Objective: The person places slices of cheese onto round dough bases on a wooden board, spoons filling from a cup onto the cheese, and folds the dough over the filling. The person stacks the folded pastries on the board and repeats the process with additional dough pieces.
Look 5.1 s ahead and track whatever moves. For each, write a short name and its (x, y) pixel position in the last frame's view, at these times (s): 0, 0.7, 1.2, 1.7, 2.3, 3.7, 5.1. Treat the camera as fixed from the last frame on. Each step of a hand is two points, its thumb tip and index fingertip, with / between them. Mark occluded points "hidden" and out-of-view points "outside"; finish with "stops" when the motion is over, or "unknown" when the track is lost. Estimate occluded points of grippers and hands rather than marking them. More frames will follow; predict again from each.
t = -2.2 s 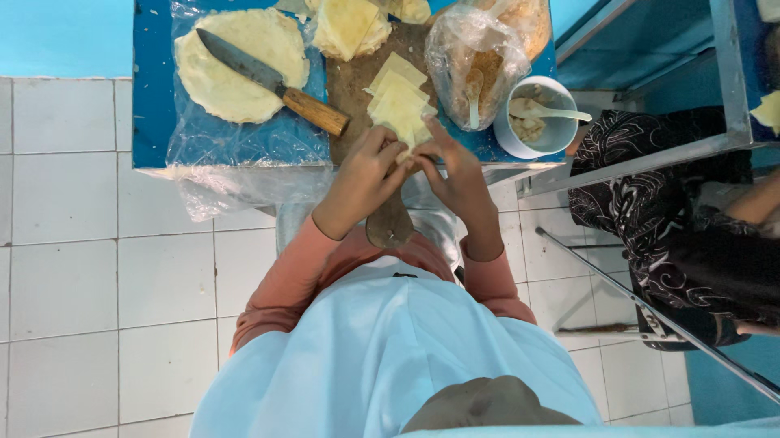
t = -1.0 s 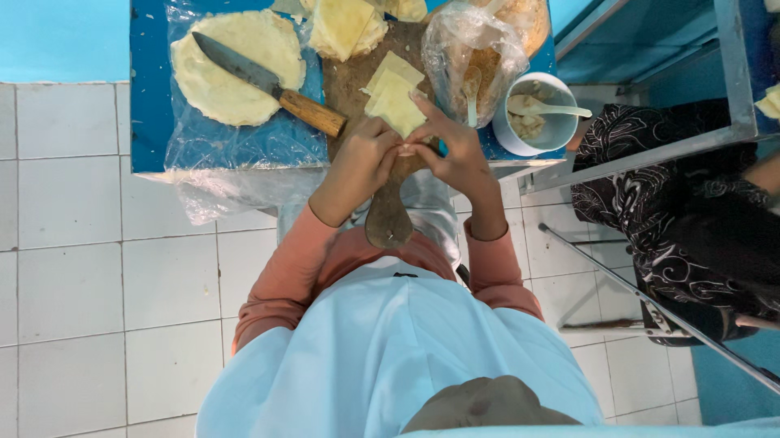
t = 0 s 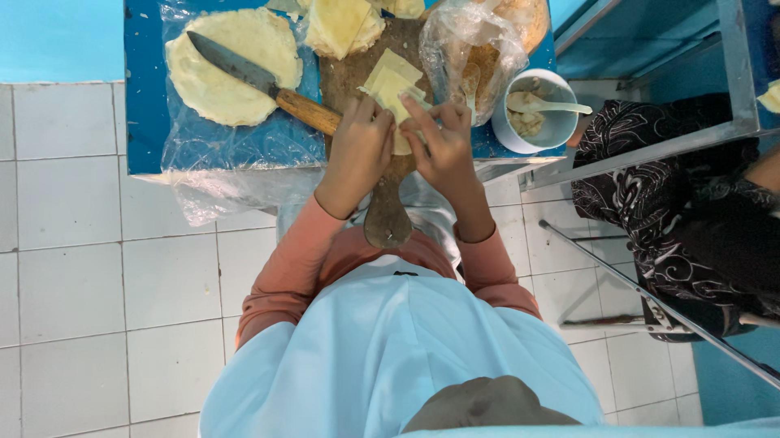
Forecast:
clear plastic spoon: (470, 90) (470, 90) (470, 90) (470, 90) (473, 83) (495, 80) (479, 91)
thin yellow pastry wrapper: (397, 124) (420, 100) (423, 114) hidden hidden hidden hidden
left hand: (390, 130)/(389, 125) (397, 119)/(391, 88) (398, 130)/(368, 83) (380, 125)/(359, 88) (395, 141)/(373, 121) (380, 133)/(377, 112) (398, 133)/(397, 119)
right hand: (405, 130)/(405, 92) (428, 107)/(470, 60) (423, 124)/(433, 48) outside (481, 96)/(494, 50) (531, 77)/(559, 47) (492, 111)/(497, 80)

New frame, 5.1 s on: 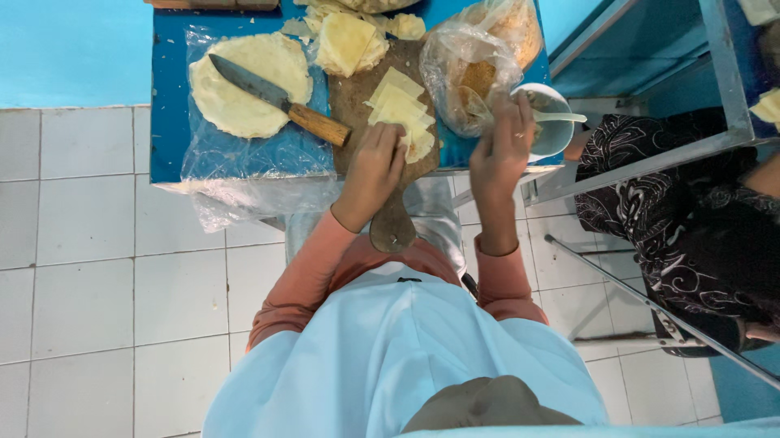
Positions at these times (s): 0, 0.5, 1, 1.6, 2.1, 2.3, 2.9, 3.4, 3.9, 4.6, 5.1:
thin yellow pastry wrapper: (413, 142) (416, 146) (412, 145) (414, 144) (409, 143) (408, 146) (402, 128) (400, 124) (395, 113) (414, 128) hidden
left hand: (402, 147)/(401, 134) (406, 154)/(407, 144) (406, 152)/(408, 142) (407, 155)/(410, 144) (400, 145)/(405, 139) (407, 158)/(405, 146) (397, 135)/(397, 130) (398, 133)/(393, 127) (383, 132)/(384, 96) (411, 127)/(380, 84) (402, 122)/(371, 83)
right hand: (492, 125)/(496, 96) (429, 137)/(445, 100) (415, 151)/(424, 112) (424, 149)/(427, 118) (420, 140)/(413, 105) (417, 147)/(417, 118) (413, 130)/(398, 98) (409, 129)/(399, 97) (401, 116)/(397, 86) (416, 131)/(417, 82) outside

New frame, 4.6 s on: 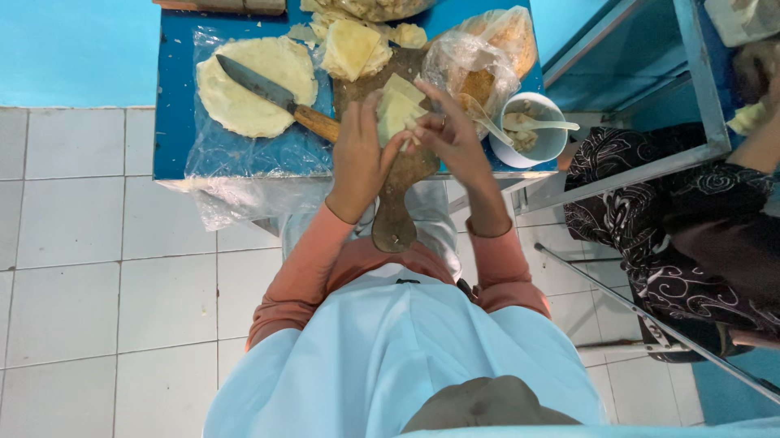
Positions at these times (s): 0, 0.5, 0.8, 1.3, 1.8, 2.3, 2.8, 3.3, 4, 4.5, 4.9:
clear plastic spoon: (485, 119) (485, 119) (484, 113) (483, 104) (484, 94) (491, 101) (421, 126) (413, 128) (446, 122) (471, 117) (471, 117)
knife with wooden handle: (288, 103) (288, 103) (288, 103) (287, 103) (272, 107) stops
thin yellow pastry wrapper: (395, 125) (395, 125) (395, 125) (395, 125) (395, 125) (395, 125) (395, 125) (401, 135) (411, 132) stops
left hand: (409, 133)/(380, 90) (400, 128)/(371, 90) (398, 129)/(380, 102) (363, 138)/(366, 116) (342, 156)/(352, 128) (389, 147)/(372, 136) (387, 139)/(379, 125) (383, 136)/(376, 115) (389, 137)/(398, 116) (394, 141)/(398, 134) (397, 142)/(399, 136)
right hand: (414, 137)/(415, 90) (492, 2)/outside (461, 87)/(487, 37) (494, 112)/(502, 81) (495, 103)/(505, 69) (513, 101)/(535, 66) (443, 128)/(459, 97) (440, 135)/(451, 118) (446, 123)/(459, 100) (424, 136)/(435, 97) (421, 134)/(435, 96)

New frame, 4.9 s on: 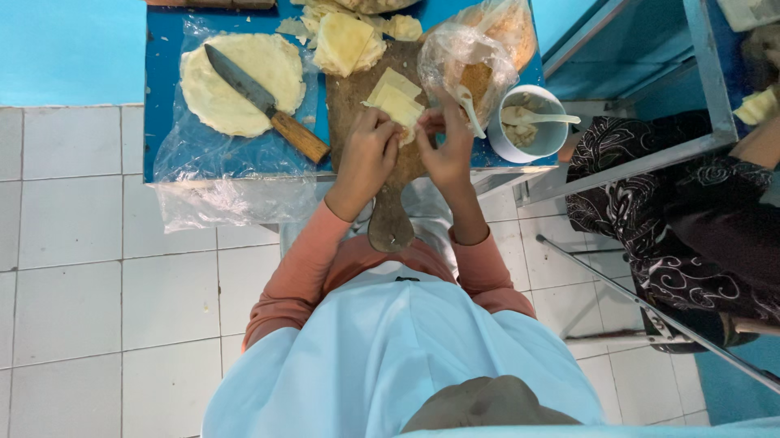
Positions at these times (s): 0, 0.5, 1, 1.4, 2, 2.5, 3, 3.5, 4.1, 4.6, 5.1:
left hand: (395, 137)/(397, 131) (395, 137)/(399, 119) (397, 145)/(397, 132) (395, 141)/(398, 131) (398, 140)/(397, 128) (391, 130)/(393, 126) (393, 131)/(392, 127) (389, 126)/(393, 121) (387, 131)/(391, 124) (387, 127)/(388, 120) (386, 123)/(387, 118)
right hand: (419, 128)/(433, 89) (407, 137)/(409, 103) (413, 138)/(407, 102) (412, 143)/(414, 116) (411, 127)/(407, 86) (402, 136)/(401, 93) (411, 127)/(405, 87) (405, 126)/(398, 83) (404, 130)/(398, 85) (402, 124)/(393, 77) (402, 122)/(395, 80)

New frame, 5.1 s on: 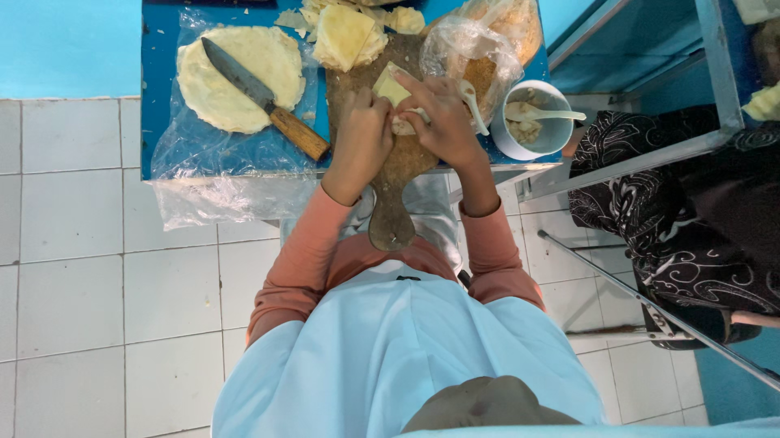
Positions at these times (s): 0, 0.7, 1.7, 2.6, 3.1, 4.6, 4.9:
clear plastic spoon: (473, 106) (473, 106) (473, 106) (473, 106) (473, 106) (484, 69) (486, 91)
thin yellow pastry wrapper: (396, 117) (396, 114) (413, 93) (414, 123) hidden hidden hidden
left hand: (387, 117)/(388, 112) (391, 117)/(389, 111) (399, 115)/(384, 70) (400, 148)/(386, 113) (382, 126)/(373, 104) (389, 122)/(376, 109) (385, 119)/(379, 112)
right hand: (404, 116)/(397, 73) (403, 113)/(397, 72) (418, 98)/(441, 49) (414, 135)/(426, 63) outside (501, 79)/(506, 40) (507, 90)/(510, 51)

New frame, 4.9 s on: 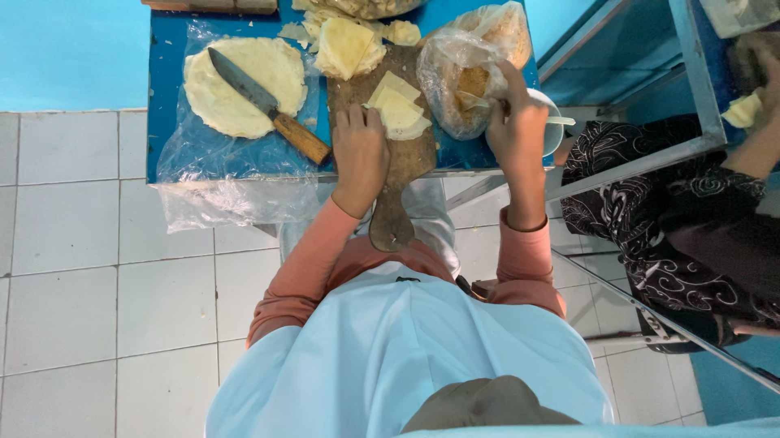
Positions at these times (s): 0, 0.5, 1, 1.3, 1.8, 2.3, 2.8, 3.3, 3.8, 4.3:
clear plastic spoon: (480, 100) (493, 99) (423, 119) (407, 121) (470, 103) (477, 114) stops
left hand: (383, 128)/(376, 122) (386, 125)/(381, 111) (380, 120)/(378, 108) (381, 117)/(379, 107) (391, 123)/(391, 118) (394, 129)/(397, 123) (393, 128)/(397, 114) (392, 132)/(396, 126) (394, 131)/(396, 125) (389, 120)/(389, 116)
right hand: (500, 100)/(502, 63) (533, 95)/(556, 63) (456, 124)/(463, 107) (445, 148)/(440, 138) (473, 117)/(488, 95) (423, 124)/(436, 85) (404, 130)/(412, 91) (417, 141)/(408, 102) (412, 143)/(413, 120) (405, 119)/(403, 76)

